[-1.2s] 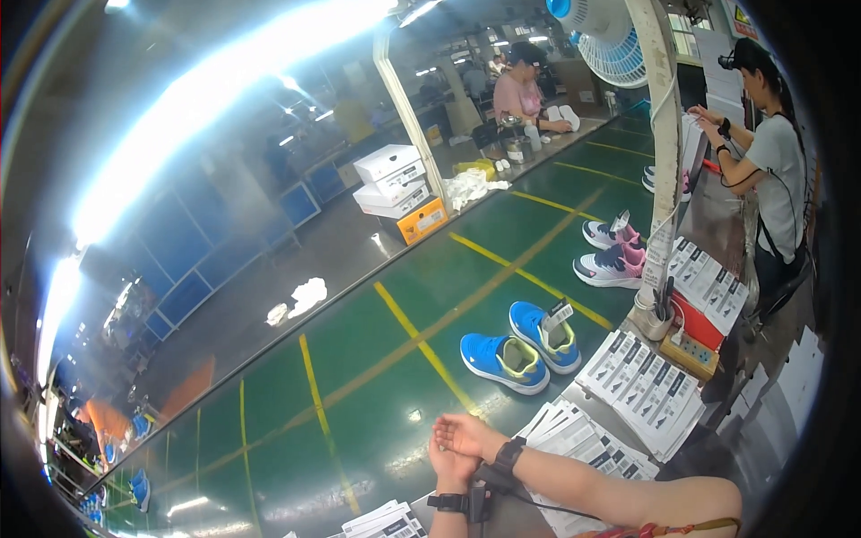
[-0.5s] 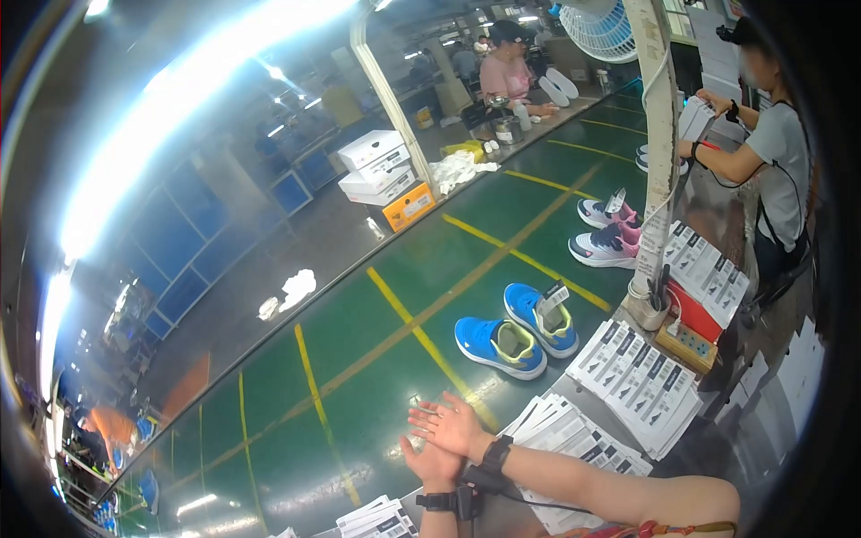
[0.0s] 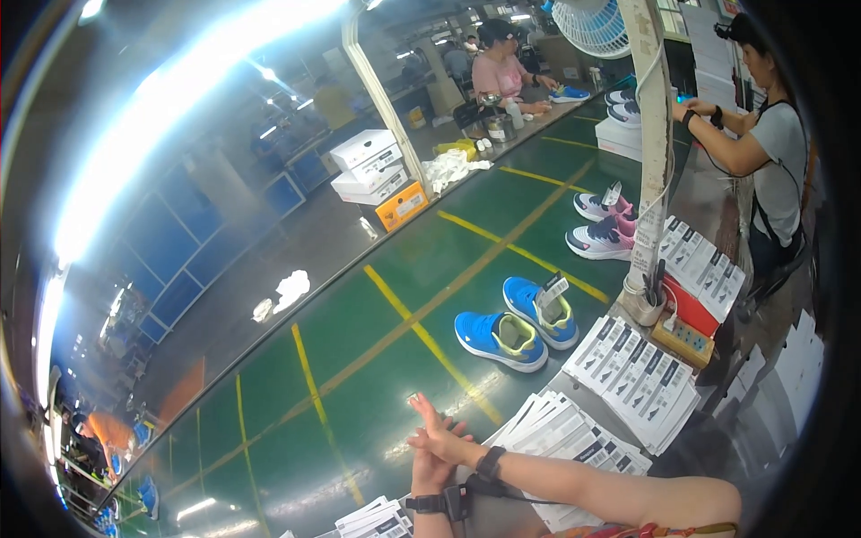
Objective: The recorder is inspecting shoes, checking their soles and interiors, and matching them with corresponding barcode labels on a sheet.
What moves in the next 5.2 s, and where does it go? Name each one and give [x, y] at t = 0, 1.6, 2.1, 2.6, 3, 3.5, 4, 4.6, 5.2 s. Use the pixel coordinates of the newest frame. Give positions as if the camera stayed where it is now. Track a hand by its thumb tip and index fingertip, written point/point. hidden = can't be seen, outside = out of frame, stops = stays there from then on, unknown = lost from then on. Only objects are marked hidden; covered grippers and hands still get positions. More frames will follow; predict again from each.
left hand: [417, 431]/[435, 414] [448, 434]/[448, 423] [452, 433]/[447, 421] [454, 440]/[448, 421] [437, 431]/[445, 418] [437, 426]/[451, 415] [436, 426]/[449, 422] stops
right hand: [408, 441]/[419, 395] [431, 408]/[426, 412] [430, 411]/[425, 413] [431, 412]/[426, 414] [438, 402]/[431, 407] [441, 400]/[433, 405] stops

